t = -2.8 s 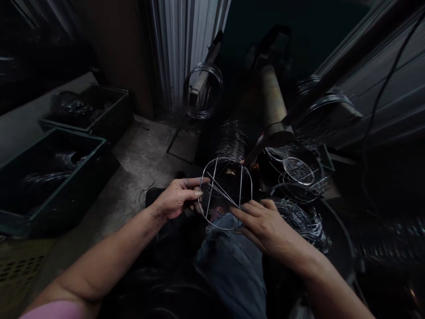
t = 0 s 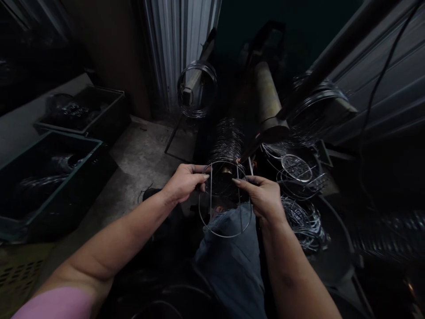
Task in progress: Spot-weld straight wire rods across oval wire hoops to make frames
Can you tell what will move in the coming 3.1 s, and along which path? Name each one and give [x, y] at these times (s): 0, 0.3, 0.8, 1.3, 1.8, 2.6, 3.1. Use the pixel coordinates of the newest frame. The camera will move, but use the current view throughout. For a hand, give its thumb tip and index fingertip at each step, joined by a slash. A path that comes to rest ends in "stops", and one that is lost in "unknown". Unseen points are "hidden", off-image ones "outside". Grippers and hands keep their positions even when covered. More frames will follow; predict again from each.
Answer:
wire hoop with two crossbars: [225, 199] [226, 195] [227, 199] [225, 199] [226, 196] [234, 210] [240, 200]
bunch of straight wire rods: [251, 169] [251, 168] [253, 168] [251, 168] [252, 167] [264, 198] [271, 193]
left hand: [212, 177]/[216, 170] [212, 174]/[216, 168] [212, 175]/[217, 169] [211, 176]/[215, 170] [212, 174]/[216, 167] [227, 190]/[227, 181] [236, 180]/[235, 173]
right hand: [235, 179]/[240, 179] [234, 176]/[240, 177] [236, 177]/[242, 178] [236, 178]/[242, 179] [236, 175]/[242, 176] [257, 205]/[255, 206] [264, 196]/[263, 197]

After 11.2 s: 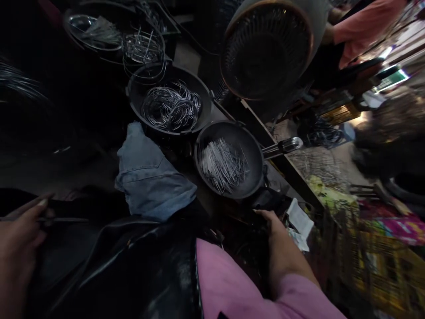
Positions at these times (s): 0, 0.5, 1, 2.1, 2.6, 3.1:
bunch of straight wire rods: hidden hidden [33, 237] [113, 166] hidden hidden

